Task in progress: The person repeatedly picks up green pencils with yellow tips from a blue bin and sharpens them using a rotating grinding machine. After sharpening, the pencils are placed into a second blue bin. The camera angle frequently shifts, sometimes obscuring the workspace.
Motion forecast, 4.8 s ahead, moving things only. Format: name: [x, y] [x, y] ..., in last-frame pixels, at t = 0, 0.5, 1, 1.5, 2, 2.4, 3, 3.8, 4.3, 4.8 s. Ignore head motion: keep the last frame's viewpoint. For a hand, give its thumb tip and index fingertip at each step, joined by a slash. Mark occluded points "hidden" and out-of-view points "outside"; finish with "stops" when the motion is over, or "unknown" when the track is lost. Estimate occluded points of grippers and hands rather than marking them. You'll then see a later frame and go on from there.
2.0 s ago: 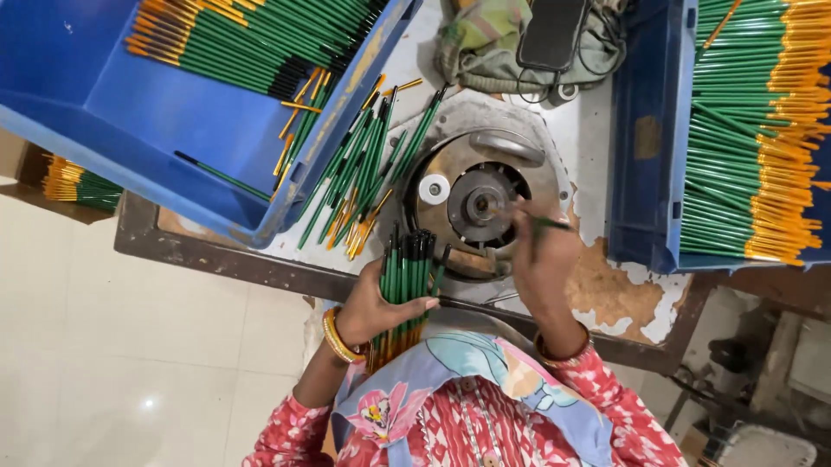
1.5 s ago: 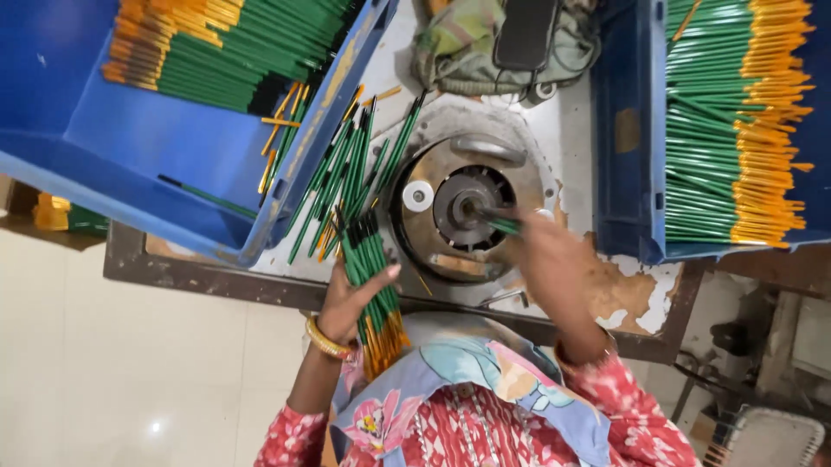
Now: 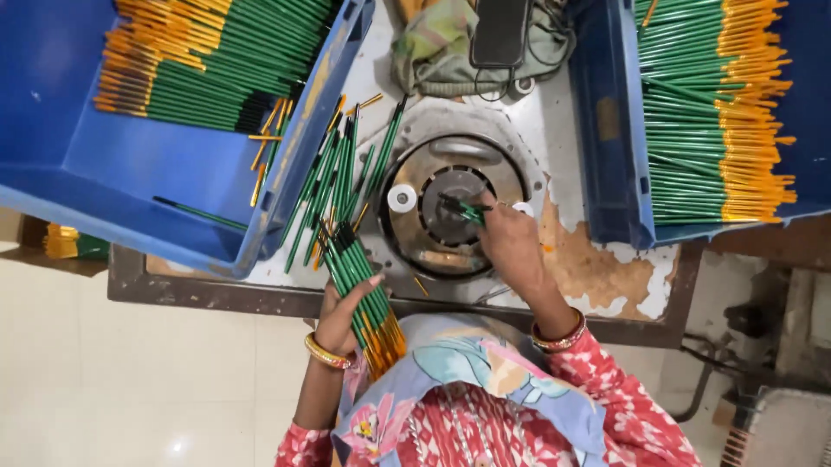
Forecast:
large bunch of green pencils with yellow tips: [362, 296] [374, 298] [370, 292] [368, 295] [387, 292] [363, 288] [369, 280] [373, 234] [376, 249] hidden
small bunch of green pencils with yellow tips: [479, 215] [482, 222] [492, 222] [479, 217] [465, 267] [490, 219] [486, 211] [471, 186] [471, 188] [515, 192]
left hand: [376, 283]/[369, 269] [393, 299]/[386, 277] [386, 277]/[380, 258] [383, 281]/[379, 266] [409, 297]/[399, 274] [383, 272]/[375, 260] [393, 289]/[384, 264] [390, 244]/[375, 227] [391, 269]/[372, 229] unknown
right hand: [483, 231]/[482, 199] [476, 230]/[471, 212] [496, 231]/[497, 207] [474, 220]/[478, 203] [455, 275]/[458, 258] [486, 227]/[484, 203] [474, 217]/[481, 202] [472, 198]/[472, 166] [470, 203]/[475, 178] [498, 202]/[503, 177]

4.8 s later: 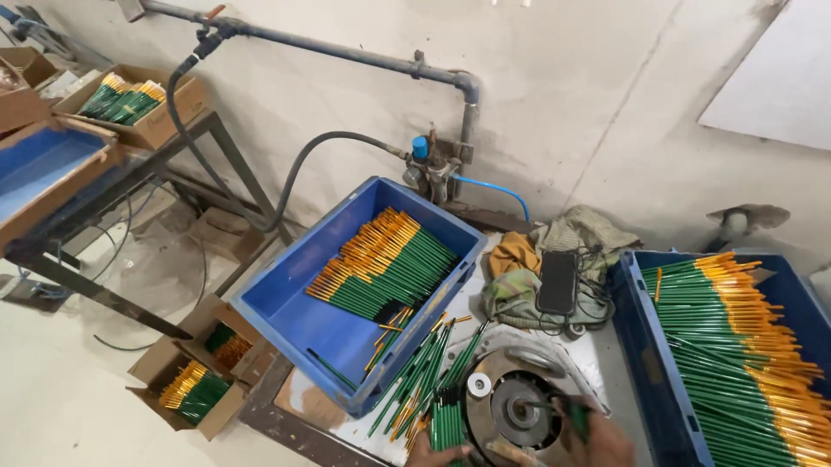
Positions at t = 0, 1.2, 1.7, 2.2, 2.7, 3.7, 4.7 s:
small bunch of green pencils with yellow tips: [579, 418] [601, 441] [535, 423] [520, 457] [539, 422] [596, 437] [505, 465]
right hand: [563, 423]/[567, 402] [554, 436]/[564, 428] [537, 437]/[541, 408] [512, 456]/[520, 439] [536, 434]/[534, 404] [552, 427]/[559, 414] outside/[502, 444]

